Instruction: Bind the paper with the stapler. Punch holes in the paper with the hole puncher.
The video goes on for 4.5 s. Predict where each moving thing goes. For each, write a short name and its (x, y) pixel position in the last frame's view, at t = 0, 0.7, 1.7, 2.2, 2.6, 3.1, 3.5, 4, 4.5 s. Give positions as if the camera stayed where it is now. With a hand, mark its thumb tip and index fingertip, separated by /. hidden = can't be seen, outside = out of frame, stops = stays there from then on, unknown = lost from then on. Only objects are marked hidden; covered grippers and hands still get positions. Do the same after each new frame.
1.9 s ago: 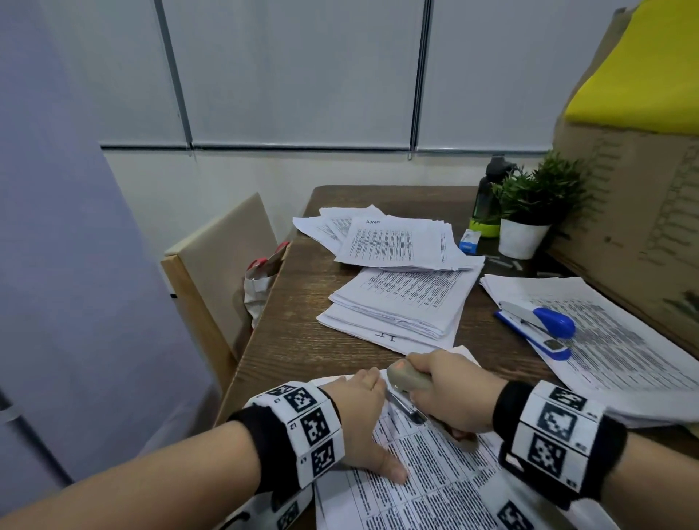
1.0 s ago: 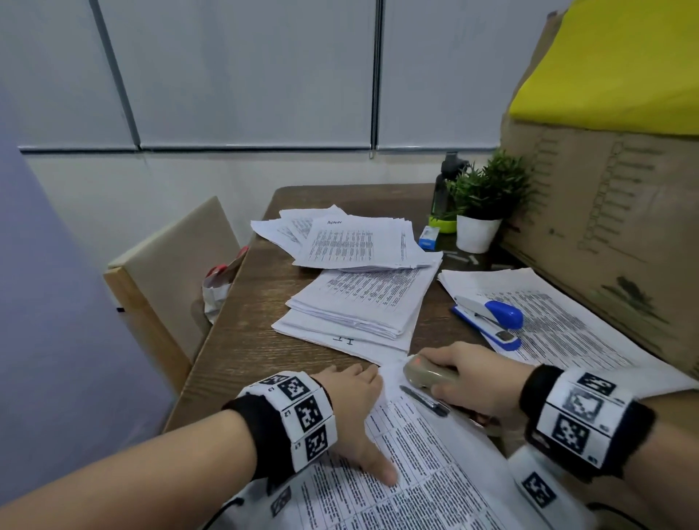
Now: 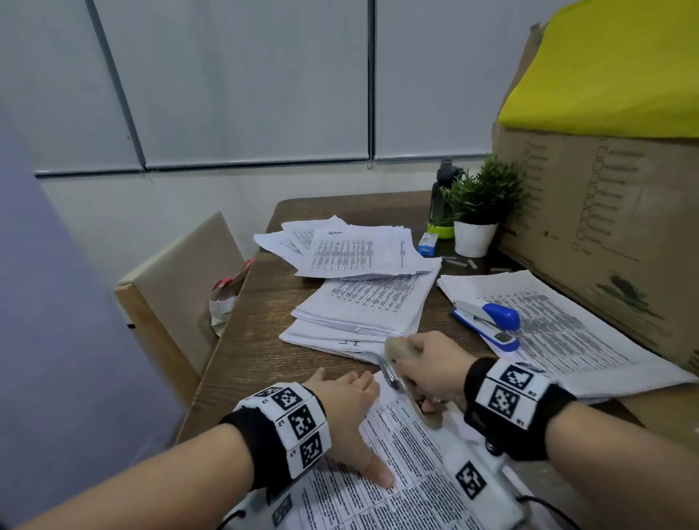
beige stapler: (406, 374) (237, 358) (144, 439) (198, 419) (453, 351) (487, 359) stops
blue and white stapler: (488, 323) (488, 323) (488, 323) (488, 323) (488, 323) (488, 320) (532, 212) (474, 285) (468, 258)
set of printed table sheets: (399, 470) (325, 471) (325, 471) (325, 471) (353, 467) (370, 410) (370, 379) (377, 324) (383, 291)
left hand: (391, 475)/(378, 371) (264, 381)/(278, 374) (98, 441)/(114, 438) (157, 407)/(160, 406) (273, 436)/(252, 400) (315, 361)/(309, 337) (310, 323)/(297, 298) (291, 247)/(282, 238) (352, 227)/(310, 194)
right hand: (404, 361)/(397, 369) (273, 366)/(265, 346) (262, 420)/(240, 408) (309, 391)/(284, 371) (456, 342)/(460, 344) (484, 313)/(502, 315) (502, 227)/(499, 215) (471, 318)/(432, 287) (449, 303)/(422, 248)

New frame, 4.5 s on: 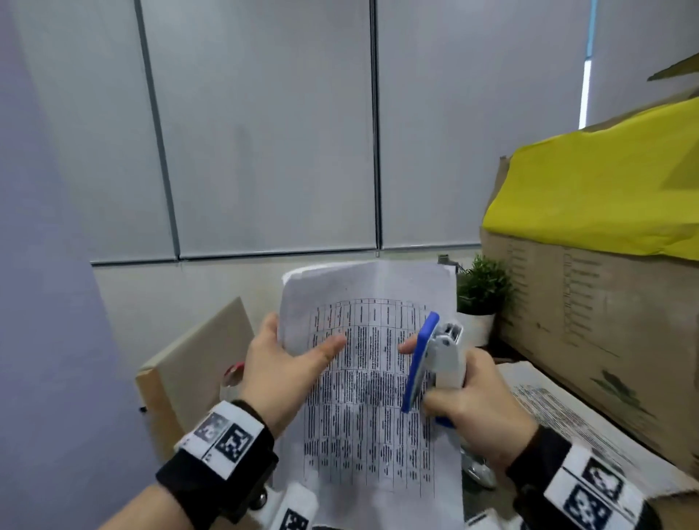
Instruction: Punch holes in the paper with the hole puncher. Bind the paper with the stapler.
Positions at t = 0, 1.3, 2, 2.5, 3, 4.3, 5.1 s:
blue and white stapler: (437, 366) (433, 359) (457, 212) (466, 275) (418, 335) (357, 234) (506, 359)
set of printed table sheets: (369, 393) (359, 384) (360, 397) (330, 399) (349, 381) (347, 392) (513, 418)
left hand: (345, 340)/(315, 310) (293, 323)/(287, 312) (293, 323)/(304, 302) (243, 332)/(255, 322) (282, 312)/(277, 301) (290, 335)/(299, 333) (373, 398)/(367, 386)
right hand: (425, 404)/(404, 353) (415, 400)/(396, 356) (416, 206)/(432, 205) (440, 294)/(435, 279) (397, 355)/(392, 329) (333, 226)/(344, 235) (506, 371)/(512, 370)

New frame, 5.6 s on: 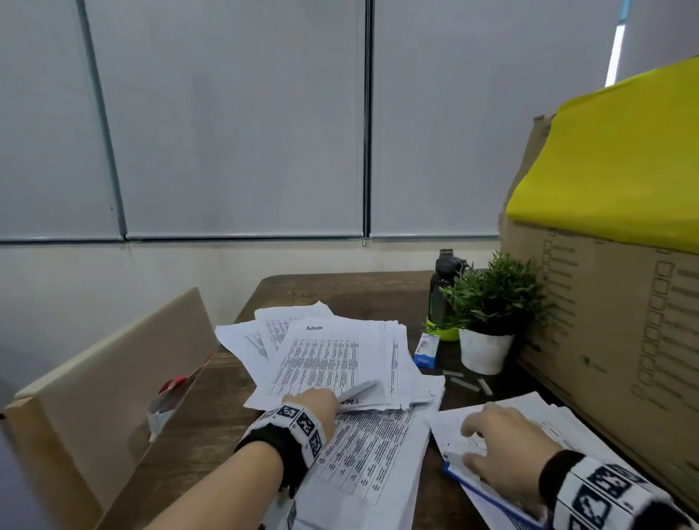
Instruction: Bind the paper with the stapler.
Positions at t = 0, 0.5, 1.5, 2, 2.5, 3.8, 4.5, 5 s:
blue and white stapler: (486, 486) (500, 487) stops
set of printed sheets marked Admin: (325, 363) (314, 459) outside outside outside outside outside outside
left hand: (319, 416)/(330, 417) (295, 463)/(300, 438) outside outside outside outside outside outside
right hand: (456, 458)/(454, 431) outside/(441, 513) outside outside outside outside outside outside

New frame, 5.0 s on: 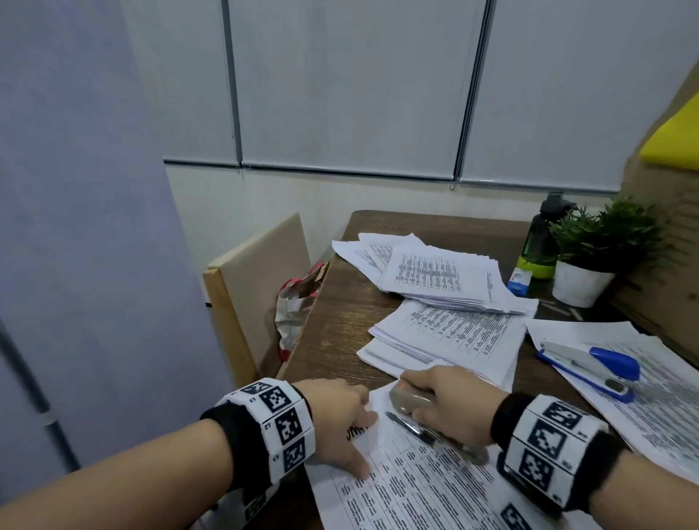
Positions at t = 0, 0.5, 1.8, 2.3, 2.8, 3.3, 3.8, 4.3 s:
beige stapler: (424, 413) (404, 406) (411, 415) (394, 401) (451, 421) (445, 414) (433, 404) (430, 398)
set of printed sheets marked Admin: (421, 481) (414, 481) (403, 475) (405, 477) (421, 483) (426, 479) stops
left hand: (370, 477)/(365, 412) (364, 482)/(375, 419) (358, 487)/(380, 426) (354, 490)/(372, 431) (383, 480)/(373, 426) (384, 475)/(404, 420) (381, 476)/(399, 423) (380, 473)/(405, 417)
right hand: (414, 405)/(400, 383) (381, 397)/(405, 393) (377, 397)/(403, 395) (366, 390)/(391, 397) (417, 409)/(439, 404) (413, 405)/(437, 389) (397, 392)/(425, 384) (395, 392)/(423, 388)

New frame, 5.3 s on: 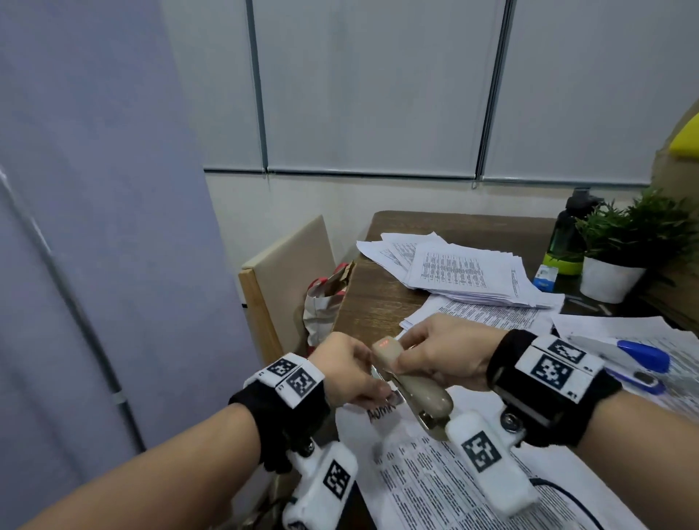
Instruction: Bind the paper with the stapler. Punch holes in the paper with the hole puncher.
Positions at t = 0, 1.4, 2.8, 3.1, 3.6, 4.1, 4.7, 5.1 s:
beige stapler: (413, 385) (623, 410) outside stops
blue and white stapler: (614, 358) (614, 358) (639, 325) (656, 270) (665, 323) (676, 333) (666, 323) (662, 315)
set of printed sheets marked Admin: (459, 475) (481, 485) (543, 360) (568, 298) (585, 335) (576, 334) (560, 331) (537, 319)
left hand: (383, 394)/(382, 380) (393, 431)/(371, 400) (439, 261)/(415, 251) (463, 230)/(452, 221) (476, 233)/(461, 233) (483, 240)/(443, 222) (486, 239)/(434, 219) (436, 219)/(420, 223)
right hand: (397, 371)/(393, 368) (571, 375)/(603, 407) (651, 363)/(586, 309) (640, 316)/(612, 269) (634, 352)/(621, 316) (666, 370)/(636, 338) (631, 356)/(624, 315) (639, 347)/(633, 306)

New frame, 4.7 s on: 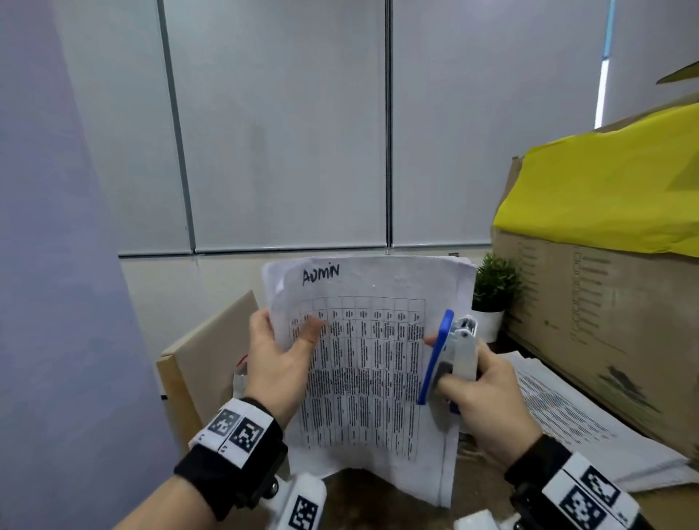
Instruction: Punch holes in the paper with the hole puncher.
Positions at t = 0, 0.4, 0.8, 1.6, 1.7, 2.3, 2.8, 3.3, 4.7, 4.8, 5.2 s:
blue and white stapler: (451, 357) (451, 351) (463, 347) (437, 340) (430, 336) (409, 353) (411, 369) (409, 366) (460, 267) (462, 303) (527, 360)
set of printed sheets marked Admin: (366, 374) (358, 368) (351, 375) (365, 369) (362, 352) (354, 381) (349, 381) (345, 388) (368, 396) (367, 387) (504, 406)
left hand: (319, 316)/(293, 303) (295, 303)/(284, 307) (287, 301)/(273, 298) (311, 295)/(306, 286) (301, 282)/(296, 288) (295, 297)/(291, 307) (285, 303)/(285, 312) (279, 317)/(282, 310) (307, 329)/(315, 330) (309, 324)/(314, 326) (387, 359)/(378, 364)
right hand: (432, 384)/(422, 356) (442, 377)/(427, 349) (449, 374)/(435, 338) (428, 370)/(409, 345) (419, 367)/(404, 343) (397, 384)/(382, 353) (402, 399)/(385, 364) (401, 396)/(385, 364) (447, 239)/(446, 256) (444, 283)/(437, 301) (504, 343)/(530, 360)

